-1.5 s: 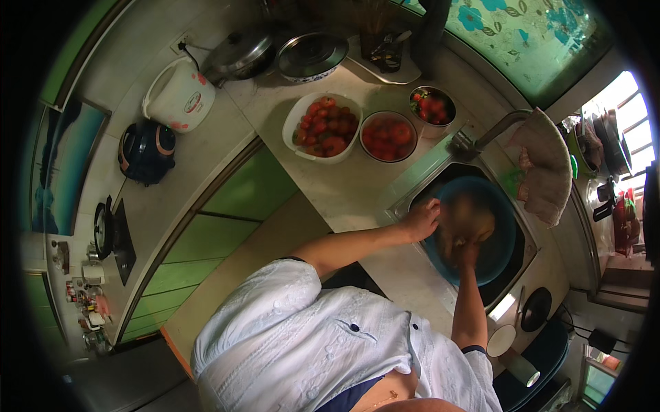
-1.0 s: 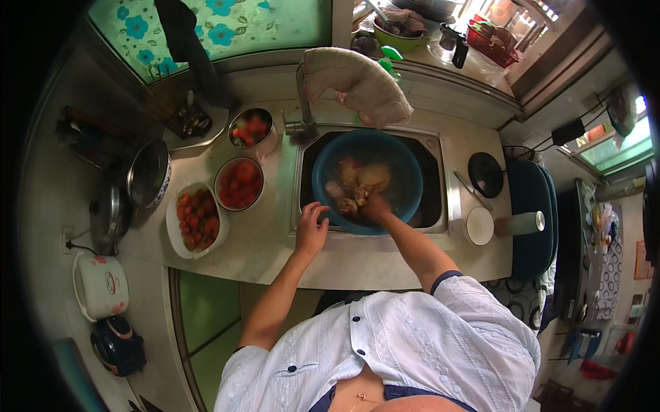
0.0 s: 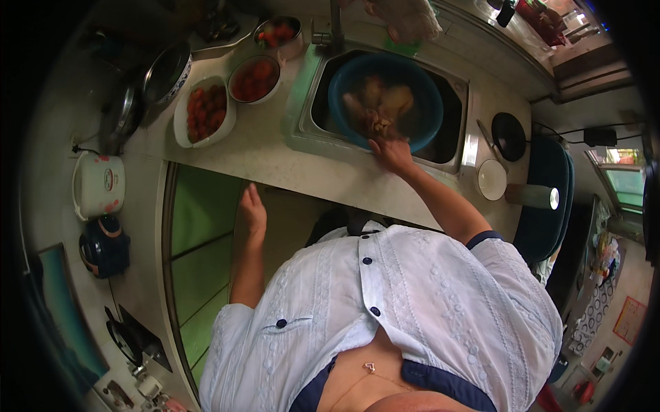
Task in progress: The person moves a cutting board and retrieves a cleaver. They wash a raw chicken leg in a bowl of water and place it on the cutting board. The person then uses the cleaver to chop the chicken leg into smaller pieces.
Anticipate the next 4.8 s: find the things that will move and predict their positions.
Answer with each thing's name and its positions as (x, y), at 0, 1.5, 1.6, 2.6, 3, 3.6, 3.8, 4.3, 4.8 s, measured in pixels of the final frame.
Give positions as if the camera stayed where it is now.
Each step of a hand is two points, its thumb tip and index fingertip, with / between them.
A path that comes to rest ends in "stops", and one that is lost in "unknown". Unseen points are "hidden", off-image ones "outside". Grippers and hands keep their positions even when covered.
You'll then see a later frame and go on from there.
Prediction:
glass lid with black knob: (120, 338) (120, 338) (120, 338) (125, 333) (107, 333) (110, 332) (110, 340) (129, 374) (144, 385)
white bowl of green vegetable soup: hidden (125, 341) (125, 341) (125, 341) (125, 340) (122, 339) (119, 357) (157, 393) (172, 397)
left hand: (253, 185)/(255, 195) (269, 377)/(270, 380) (246, 381)/(247, 382) (151, 381)/(149, 377) (132, 350)/(133, 346) (129, 346)/(128, 341) (130, 363)/(128, 359) (165, 397)/(163, 393) (180, 400)/(177, 396)
right hand: (372, 142)/(377, 142) (166, 305)/(159, 303) (141, 320)/(137, 320) (121, 337)/(117, 331) (101, 336)/(101, 332) (104, 338)/(103, 332) (105, 345)/(103, 340) (126, 379)/(123, 373) (140, 389)/(139, 386)

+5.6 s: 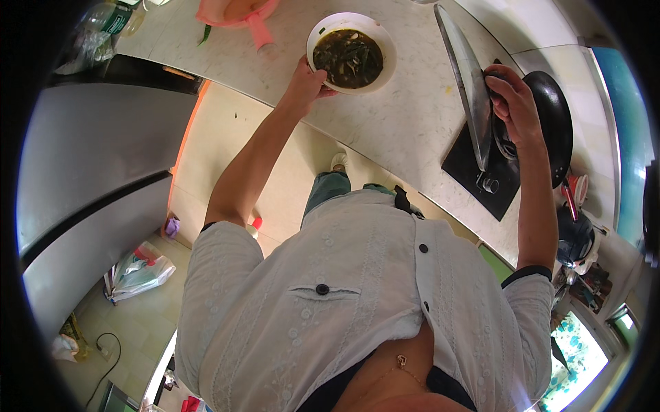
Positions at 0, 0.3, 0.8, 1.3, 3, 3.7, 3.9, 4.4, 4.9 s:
glass lid with black knob: (465, 88) (460, 85) (434, 66) (476, 98) (349, 36) (360, 28) (360, 28) (360, 28) hidden
white bowl of green vegetable soup: (351, 55) (351, 55) (351, 57) (341, 78) (348, 35) (348, 35) (348, 35) hidden hidden
left hand: (330, 71)/(327, 57) (328, 74)/(322, 55) (326, 76)/(323, 57) (289, 118)/(294, 86) (319, 88)/(320, 76) (417, 138)/(406, 143) (481, 183)/(473, 188) (516, 275)/(520, 273) (536, 272)/(537, 272)
right hand: (491, 80)/(488, 72) (483, 78)/(482, 72) (462, 57)/(459, 53) (495, 94)/(494, 89) (341, 29)/(355, 18) (485, 199)/(485, 200) (488, 264)/(500, 257) (464, 314)/(466, 311) (498, 313)/(499, 310)

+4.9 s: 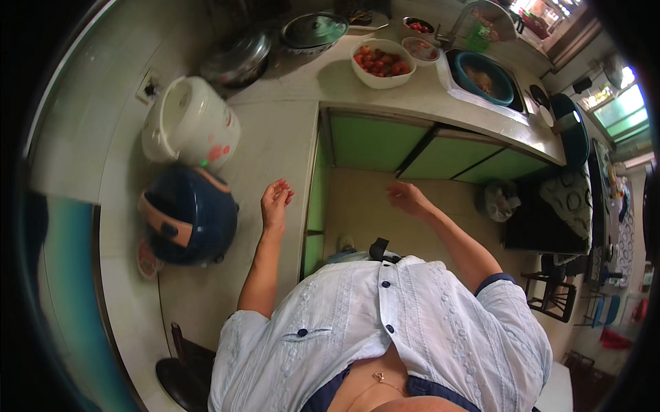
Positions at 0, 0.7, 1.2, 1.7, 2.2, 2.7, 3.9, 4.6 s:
white colander of tomatoes: (383, 63) (383, 63) (375, 60) (389, 75) (504, 97) (523, 77) (519, 60) (519, 60)
left hand: (286, 190)/(286, 180) (328, 129)/(327, 123) (311, 105)/(310, 101) (332, 90)/(333, 88) (373, 87)/(374, 86) (386, 96)/(383, 94) (383, 78)/(382, 77) (291, 48)/(292, 47)
right hand: (392, 200)/(388, 192) (406, 91)/(400, 100) (383, 80)/(378, 83) (408, 98)/(404, 103) (512, 121)/(505, 124) (521, 88)/(516, 88) (512, 16)/(505, 14) outside

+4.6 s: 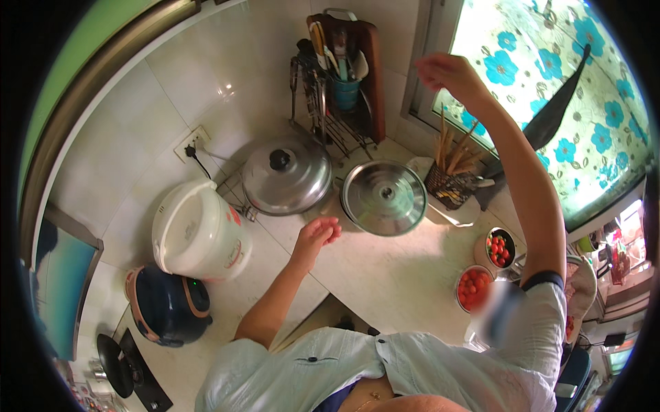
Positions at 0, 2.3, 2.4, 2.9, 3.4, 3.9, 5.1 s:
brown wooden cutting board: (361, 67) (470, 266) (464, 294) (403, 355) (397, 342) (406, 329) (408, 334)
left hand: (331, 230)/(336, 224) (402, 304)/(425, 301) (392, 325)/(409, 320) (340, 353)/(338, 343) (342, 334)/(336, 325) (339, 318)/(346, 317) (339, 336)/(342, 339)

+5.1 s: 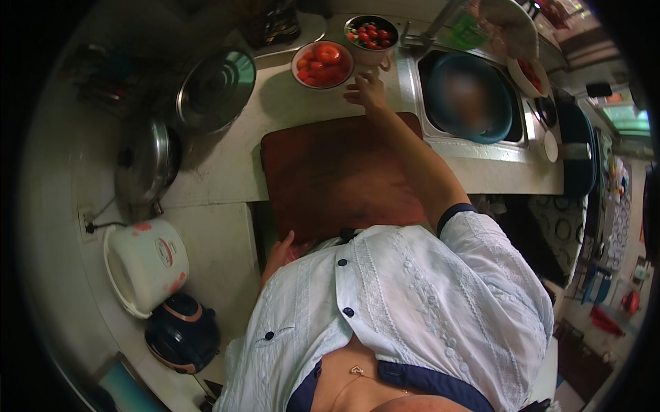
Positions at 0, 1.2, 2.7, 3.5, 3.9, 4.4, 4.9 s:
brown wooden cutting board: (345, 177) (359, 160) (359, 160) (359, 160) (359, 160) (359, 160) (349, 167)
small pink steel pot with handle: (371, 37) (533, 199) (503, 204) (512, 205) (562, 230) (566, 185) (561, 180)
left hand: (291, 230)/(300, 230) (254, 196)/(258, 206) (362, 257)/(354, 258) (395, 236)/(388, 235) (410, 225)/(404, 223) (399, 220)/(395, 217) (342, 210)/(343, 210)
right hand: (358, 77)/(360, 73) (521, 235)/(515, 235) (502, 205)/(501, 206) (510, 221)/(510, 218) (551, 252)/(547, 253) (559, 201)/(554, 200) (550, 196)/(551, 199)

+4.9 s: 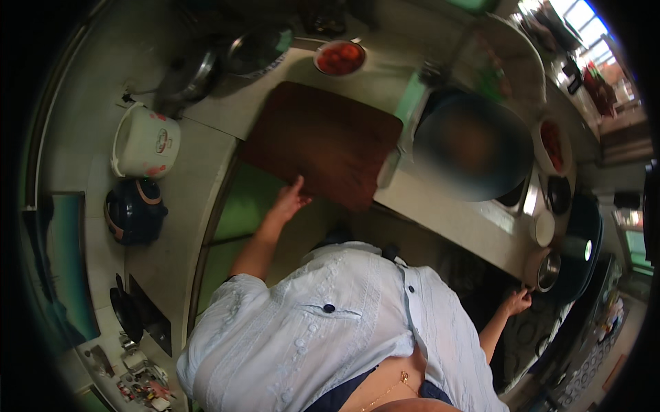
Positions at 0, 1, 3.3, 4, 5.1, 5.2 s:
brown wooden cutting board: (322, 145) (328, 130) (329, 121) stops
steel cleaver: hidden hidden hidden (487, 245) (500, 221) (501, 221)
left hand: (300, 179)/(304, 183) (247, 116)/(251, 119) unknown
right hand: (526, 285)/(526, 289) (400, 172)/(400, 165) (370, 142)/(381, 133) (467, 256)/(461, 259) (478, 245)/(493, 236) (479, 244)/(494, 235)

